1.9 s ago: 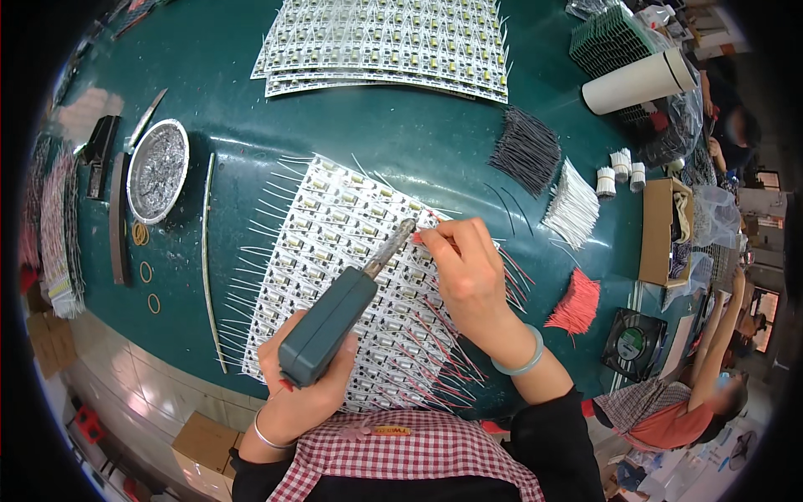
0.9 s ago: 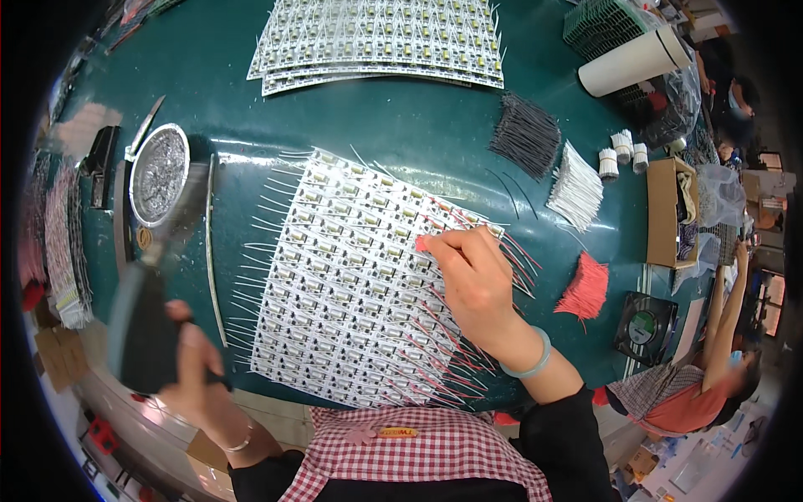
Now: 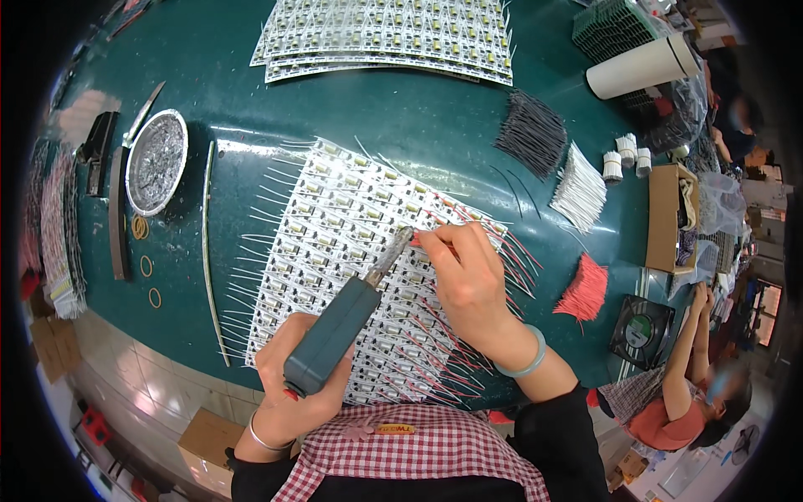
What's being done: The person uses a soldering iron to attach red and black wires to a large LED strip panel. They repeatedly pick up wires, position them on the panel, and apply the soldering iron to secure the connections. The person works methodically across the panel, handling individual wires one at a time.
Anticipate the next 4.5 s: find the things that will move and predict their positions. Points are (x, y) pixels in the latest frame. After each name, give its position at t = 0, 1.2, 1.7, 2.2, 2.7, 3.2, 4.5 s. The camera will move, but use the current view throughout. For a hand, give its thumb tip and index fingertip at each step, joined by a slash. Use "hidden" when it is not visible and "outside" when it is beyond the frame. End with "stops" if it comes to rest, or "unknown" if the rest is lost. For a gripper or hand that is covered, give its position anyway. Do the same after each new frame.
dark green soldering gun: (345, 319) (95, 274) (195, 319) (298, 333) (328, 331) (321, 331) (309, 344)
small bunch of red wires: (429, 231) (429, 232) (492, 265) (423, 248) (422, 249) (423, 248) (415, 264)
left hand: (345, 344)/(334, 336) (124, 289)/(115, 280) (237, 351)/(207, 319) (320, 369)/(300, 343) (337, 361)/(329, 345) (334, 359)/(326, 346) (330, 380)/(318, 364)
right hand: (435, 260)/(429, 236) (433, 258)/(428, 235) (499, 292)/(490, 268) (431, 274)/(421, 254) (431, 274)/(420, 251) (431, 275)/(421, 251) (421, 286)/(413, 270)

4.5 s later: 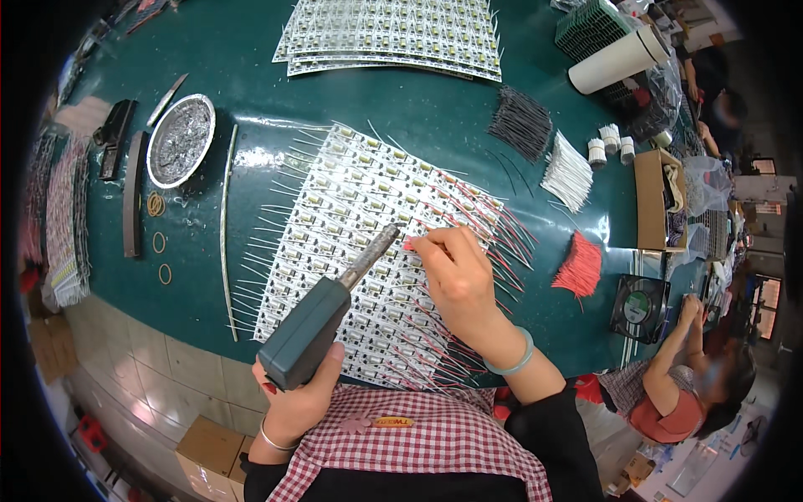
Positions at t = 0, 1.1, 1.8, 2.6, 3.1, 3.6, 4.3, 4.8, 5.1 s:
dark green soldering gun: (319, 316) (308, 318) (321, 314) (323, 316) (338, 314) (321, 318) (303, 313) (328, 316) (339, 314)
small bunch of red wires: (420, 237) (420, 240) (419, 239) (423, 238) (421, 238) (420, 237) (454, 256) (421, 237) (421, 237)
left hand: (339, 351)/(326, 337) (331, 350)/(321, 340) (339, 345)/(329, 336) (338, 349)/(330, 340) (344, 343)/(339, 328) (336, 347)/(329, 336) (321, 345)/(307, 320) (340, 348)/(330, 335) (346, 342)/(338, 326)
right hand: (427, 258)/(419, 242) (424, 262)/(418, 243) (427, 263)/(417, 244) (438, 259)/(421, 243) (436, 260)/(421, 243) (434, 261)/(420, 243) (468, 276)/(455, 259) (436, 257)/(420, 242) (433, 255)/(421, 242)

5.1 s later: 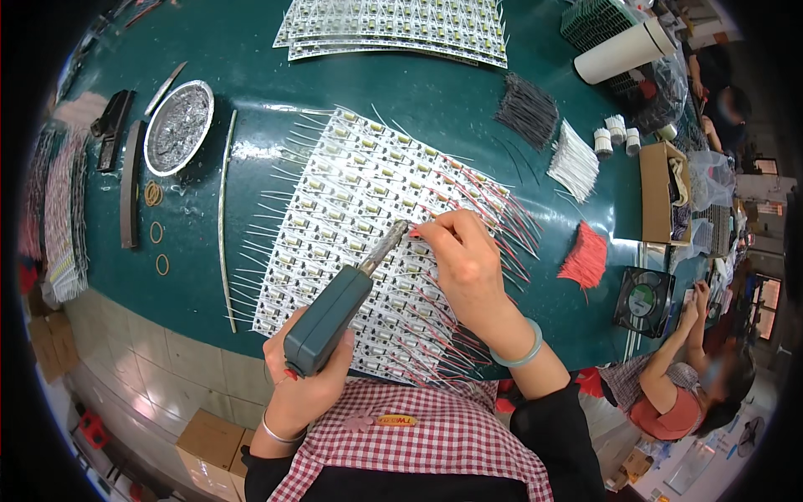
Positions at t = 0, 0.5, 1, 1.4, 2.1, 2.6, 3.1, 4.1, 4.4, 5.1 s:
dark green soldering gun: (340, 304) (342, 304) (48, 303) (162, 281) (285, 314) (327, 321) (332, 320) (303, 321) (279, 312) (269, 314)
small bunch of red wires: (424, 225) (424, 225) (420, 224) (426, 224) (420, 241) (415, 242) (415, 241) (433, 255) (528, 289) (561, 286)
left hand: (347, 332)/(339, 317) (346, 333)/(341, 322) (85, 291)/(73, 281) (198, 309)/(174, 282) (307, 350)/(284, 322) (337, 350)/(327, 334) (340, 345)/(332, 335) (325, 353)/(309, 334) (306, 344)/(287, 313) (294, 347)/(274, 316)
right hand: (437, 244)/(425, 229) (434, 248)/(424, 230) (429, 249)/(421, 230) (436, 250)/(426, 230) (433, 258)/(420, 247) (425, 257)/(413, 248) (426, 262)/(415, 248) (440, 273)/(431, 261) (526, 294)/(525, 283) (561, 301)/(562, 291)

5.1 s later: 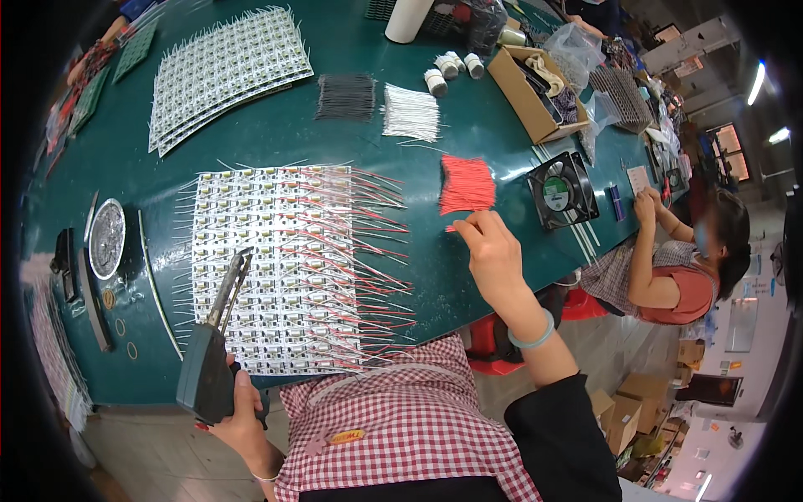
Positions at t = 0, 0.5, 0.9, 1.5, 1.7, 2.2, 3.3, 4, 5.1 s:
dark green soldering gun: (210, 354) (212, 365) (213, 374) (250, 369) (253, 362) (258, 359) (247, 373) (250, 378) (258, 376)
small bunch of red wires: (458, 225) (456, 229) (329, 248) (293, 264) (293, 265) (293, 264) (337, 271) (292, 276) (293, 280)
left hand: (239, 375)/(216, 355) (241, 382)/(219, 365) (247, 393)/(223, 370) (274, 389)/(262, 379) (272, 381)/(259, 369) (272, 377)/(262, 367) (270, 391)/(261, 387) stops
right hand: (468, 238)/(461, 228) (465, 248)/(464, 240) (359, 261)/(330, 254) (313, 281)/(291, 266) (313, 282)/(293, 266) (312, 280)/(292, 267) (361, 282)/(334, 268) (311, 292)/(291, 281) (305, 296)/(293, 283)

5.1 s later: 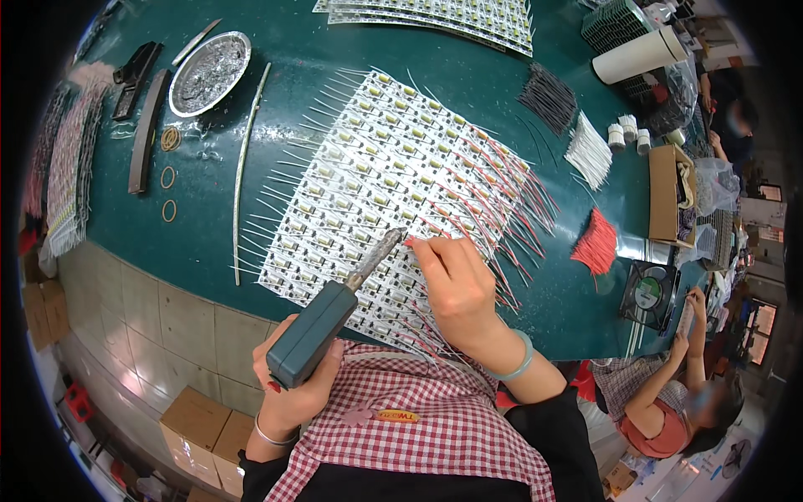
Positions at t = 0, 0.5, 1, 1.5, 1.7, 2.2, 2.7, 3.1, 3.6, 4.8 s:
dark green soldering gun: (325, 316) (335, 317) (317, 319) (308, 319) (300, 317) (307, 328) (310, 328) (318, 330) (322, 329) (310, 334)
small bunch of red wires: (422, 238) (423, 239) (422, 237) (446, 256) (488, 275) (412, 250) (414, 251) stops
left hand: (335, 343)/(327, 326) (338, 343)/(329, 331) (330, 348)/(321, 328) (323, 348)/(314, 332) (320, 344)/(311, 331) (326, 354)/(315, 341) (327, 355)/(317, 337) (328, 355)/(320, 338) (332, 354)/(324, 339) (326, 360)/(316, 344)
right hand: (423, 261)/(423, 242) (422, 262)/(422, 240) (421, 261)/(420, 243) (458, 279)/(445, 259) (497, 297)/(488, 277) (422, 275)/(412, 255) (421, 275)/(413, 252) (418, 274)/(412, 255) (417, 275)/(410, 254) (425, 277)/(418, 261)

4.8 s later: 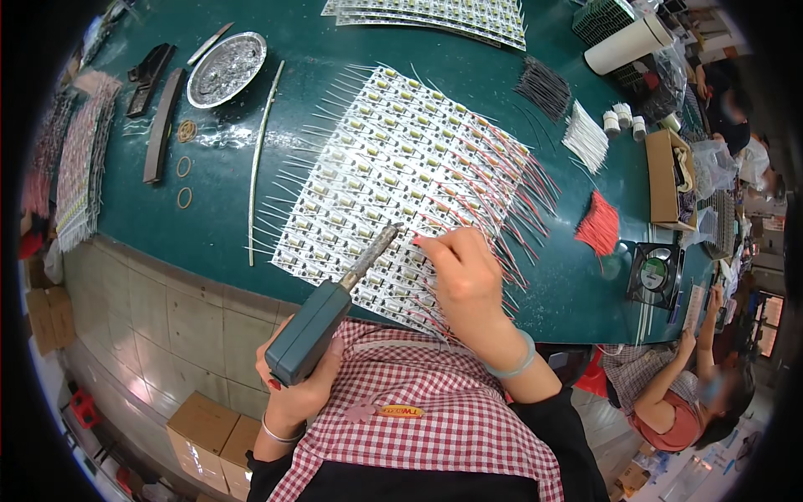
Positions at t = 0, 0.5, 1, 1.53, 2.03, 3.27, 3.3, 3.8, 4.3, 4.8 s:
dark green soldering gun: (321, 315) (317, 323) (326, 328) (332, 326) (321, 328) (324, 339) (324, 339) (328, 336) (274, 314) hidden
small bunch of red wires: (427, 236) (420, 253) (417, 250) (416, 250) (416, 249) (410, 263) (410, 263) (408, 264) hidden hidden
left hand: (337, 343)/(327, 325) (333, 348)/(322, 331) (336, 353)/(328, 338) (339, 349)/(331, 342) (333, 356)/(326, 339) (334, 365)/(322, 346) (334, 365)/(323, 346) (335, 360)/(326, 348) (290, 341)/(280, 315) (157, 280)/(163, 272)
right hand: (435, 258)/(428, 241) (430, 277)/(417, 257) (423, 271)/(412, 252) (424, 270)/(412, 252) (424, 270)/(412, 252) (418, 279)/(405, 267) (418, 279)/(405, 267) (415, 281)/(404, 267) (394, 282)/(390, 267) (401, 279)/(406, 278)

